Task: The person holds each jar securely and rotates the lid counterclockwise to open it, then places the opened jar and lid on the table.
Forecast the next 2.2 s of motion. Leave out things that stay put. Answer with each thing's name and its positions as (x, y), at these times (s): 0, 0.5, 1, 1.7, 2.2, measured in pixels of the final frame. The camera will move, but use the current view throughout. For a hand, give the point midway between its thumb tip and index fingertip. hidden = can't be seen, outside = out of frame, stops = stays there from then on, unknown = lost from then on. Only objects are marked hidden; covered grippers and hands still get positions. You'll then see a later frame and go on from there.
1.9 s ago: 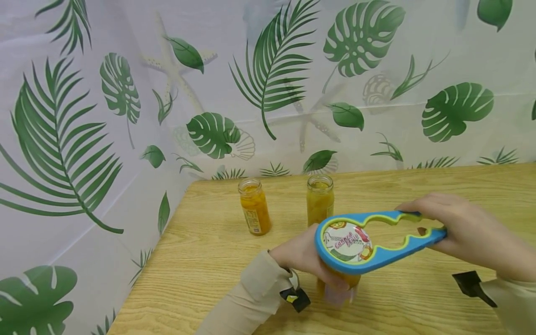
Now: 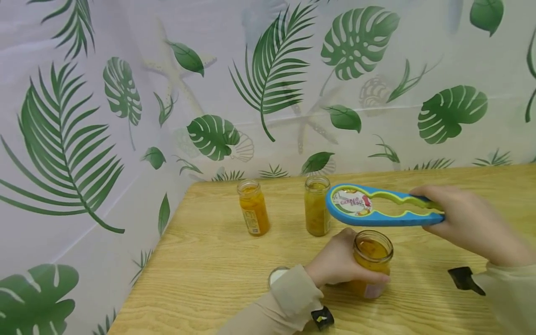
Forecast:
blue and green jar opener: (385, 206) (395, 193) (409, 222) (435, 272) (412, 285)
orange fruit jar with purple label: (371, 263) (372, 238) (379, 216) (383, 206) (382, 207)
white lid with pink lettering: (351, 201) (367, 179) (386, 197) (419, 230) (392, 246)
left hand: (383, 252) (376, 229) (381, 207) (380, 214) (342, 246)

